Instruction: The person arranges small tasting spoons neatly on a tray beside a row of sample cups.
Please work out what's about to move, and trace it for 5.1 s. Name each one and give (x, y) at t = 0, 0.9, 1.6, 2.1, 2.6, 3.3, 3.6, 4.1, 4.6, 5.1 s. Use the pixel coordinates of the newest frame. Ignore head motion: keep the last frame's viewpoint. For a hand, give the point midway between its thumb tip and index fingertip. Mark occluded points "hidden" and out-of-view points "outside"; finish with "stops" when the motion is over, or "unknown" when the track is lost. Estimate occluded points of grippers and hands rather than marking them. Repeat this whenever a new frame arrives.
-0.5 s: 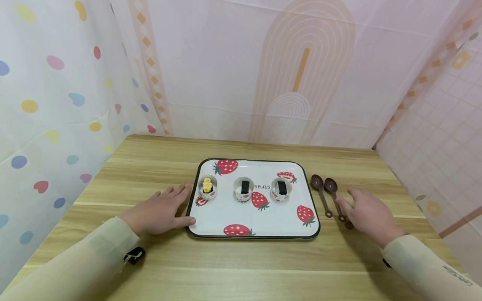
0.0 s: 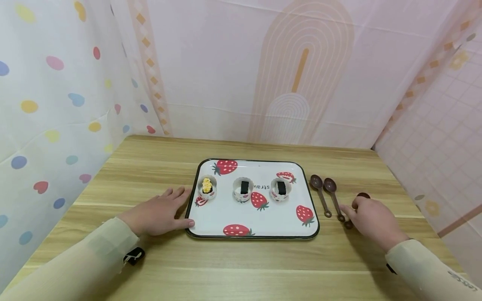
brown plastic spoon: (361, 201) (359, 206) (360, 206) (361, 205) (360, 205) (358, 204) (358, 202) (351, 188) (326, 180) (298, 175)
right hand: (335, 210) (338, 220) (339, 219) (343, 220) (346, 221) (344, 223) (344, 223) (336, 210) (313, 204) (286, 199)

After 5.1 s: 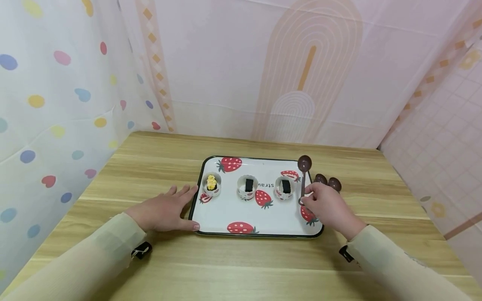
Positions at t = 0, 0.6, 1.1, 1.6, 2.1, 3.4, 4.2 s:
brown plastic spoon: (304, 174) (274, 174) (251, 177) (238, 180) (233, 184) (231, 191) (231, 190)
right hand: (291, 198) (262, 199) (240, 203) (228, 206) (223, 209) (222, 213) (222, 213)

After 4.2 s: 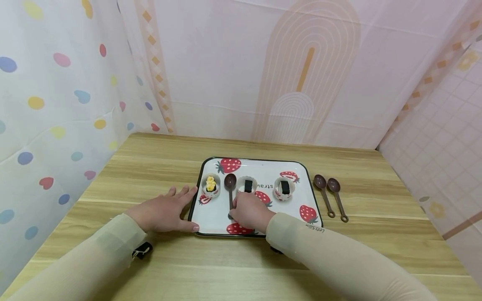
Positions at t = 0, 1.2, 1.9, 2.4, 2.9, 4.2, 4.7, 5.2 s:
right hand: (221, 214) (219, 213) (222, 206) (238, 186) (250, 181) (283, 178) (299, 182) (315, 190)

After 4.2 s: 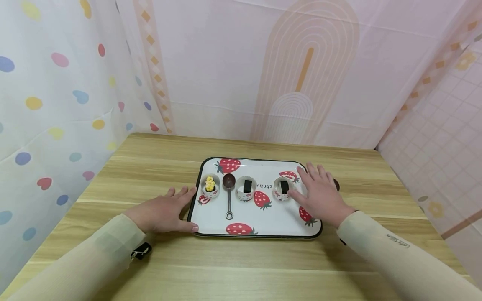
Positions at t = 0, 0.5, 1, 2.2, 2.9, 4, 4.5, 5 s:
brown plastic spoon: (337, 186) (337, 186) (337, 186) (337, 186) (338, 195) stops
right hand: (282, 178) (299, 182) (314, 189) (326, 204) (329, 208) stops

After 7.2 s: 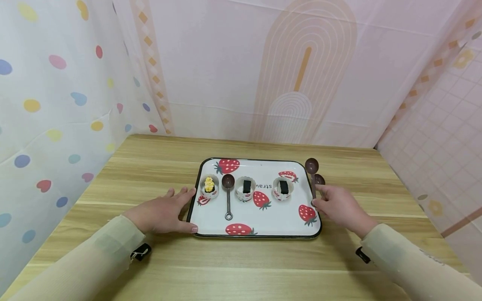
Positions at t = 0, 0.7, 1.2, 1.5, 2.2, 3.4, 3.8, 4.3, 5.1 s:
brown plastic spoon: (313, 176) (298, 176) (287, 177) (281, 180) (268, 185) (265, 190) stops
right hand: (301, 193) (286, 194) (276, 195) (271, 198) (259, 204) (254, 210) stops

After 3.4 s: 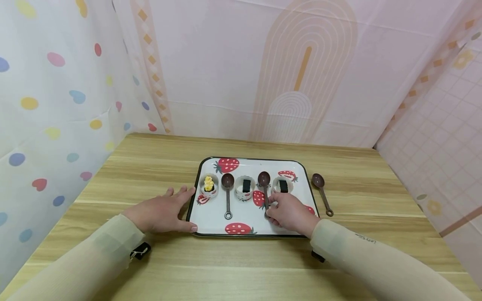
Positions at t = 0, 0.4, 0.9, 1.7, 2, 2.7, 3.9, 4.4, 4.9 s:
right hand: (254, 210) (254, 209) (253, 209) (253, 212) (252, 212) (253, 212) (254, 212) (259, 206) (278, 188)

